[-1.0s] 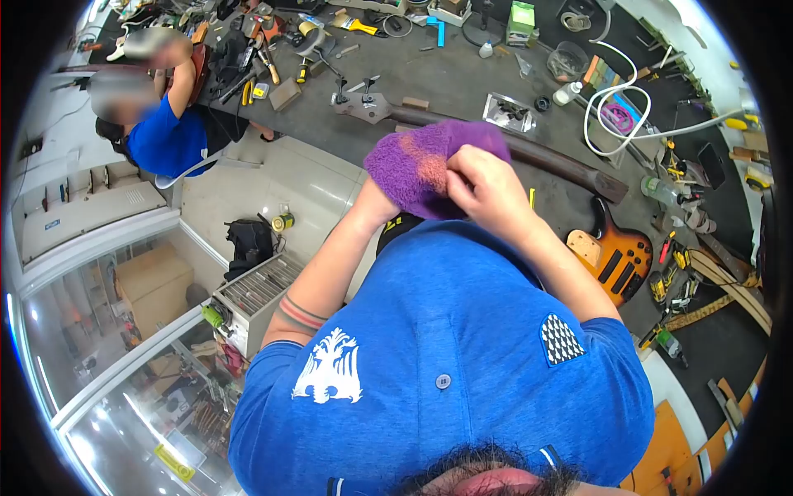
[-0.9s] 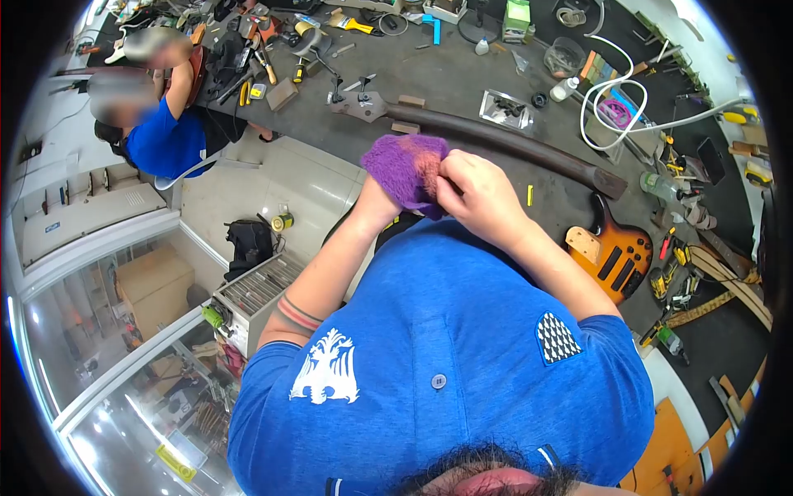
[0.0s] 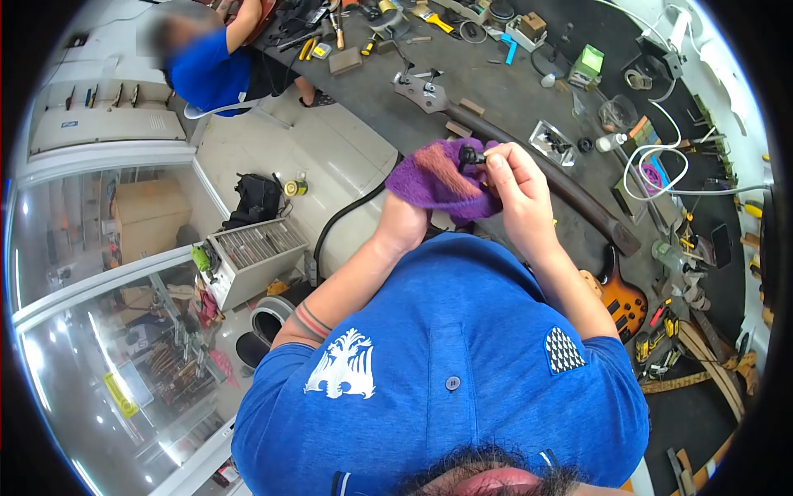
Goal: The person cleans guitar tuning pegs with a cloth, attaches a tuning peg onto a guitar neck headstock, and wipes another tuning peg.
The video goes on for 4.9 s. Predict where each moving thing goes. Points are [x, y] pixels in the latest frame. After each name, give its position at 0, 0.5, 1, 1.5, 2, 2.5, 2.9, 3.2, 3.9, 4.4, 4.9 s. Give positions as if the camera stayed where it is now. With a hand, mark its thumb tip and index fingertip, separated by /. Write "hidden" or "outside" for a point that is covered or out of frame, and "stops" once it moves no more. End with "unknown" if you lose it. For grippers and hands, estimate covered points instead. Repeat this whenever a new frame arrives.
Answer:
purple and orange cloth: [444, 180] [394, 210] [259, 321] [238, 379] [271, 313] [427, 253] [486, 255] [482, 267] [440, 287] [379, 383] [381, 468]
black tuning peg: [471, 157] [426, 184] [255, 308] [215, 347] [266, 316] [473, 265] [521, 248] [494, 265] hidden hidden hidden
left hand: [448, 167]/[458, 148] [427, 215]/[423, 210] [265, 325]/[264, 314] [222, 372]/[223, 367] [268, 307]/[264, 292] [429, 229]/[455, 220] [497, 254]/[521, 231] [465, 255]/[487, 249] [447, 270]/[465, 268] unknown
right hand: [490, 159]/[481, 169] [437, 189]/[438, 196] [260, 314]/[269, 315] [218, 349]/[221, 350] [274, 327]/[281, 323] [491, 284]/[486, 267] [541, 290]/[527, 261] [534, 341]/[536, 303] [449, 331]/[457, 320] [383, 392]/[407, 399] [376, 473]/[385, 463]

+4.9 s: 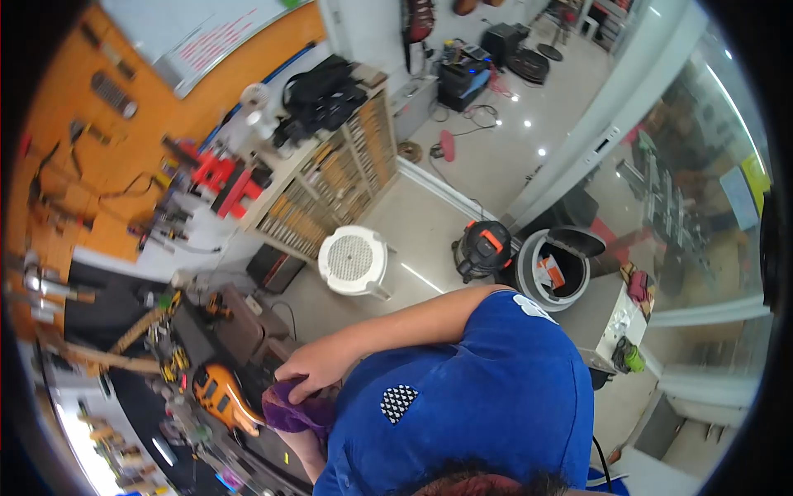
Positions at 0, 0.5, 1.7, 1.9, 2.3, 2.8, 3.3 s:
purple and orange cloth: [295, 409] [357, 309] [501, 205] [507, 165] [505, 97] [509, 79] [545, 108]
right hand: [297, 400]/[300, 388] [381, 303]/[378, 308] [527, 217]/[525, 212] [525, 167]/[521, 168] [526, 101]/[526, 103] [527, 81]/[532, 81] [565, 105]/[569, 109]

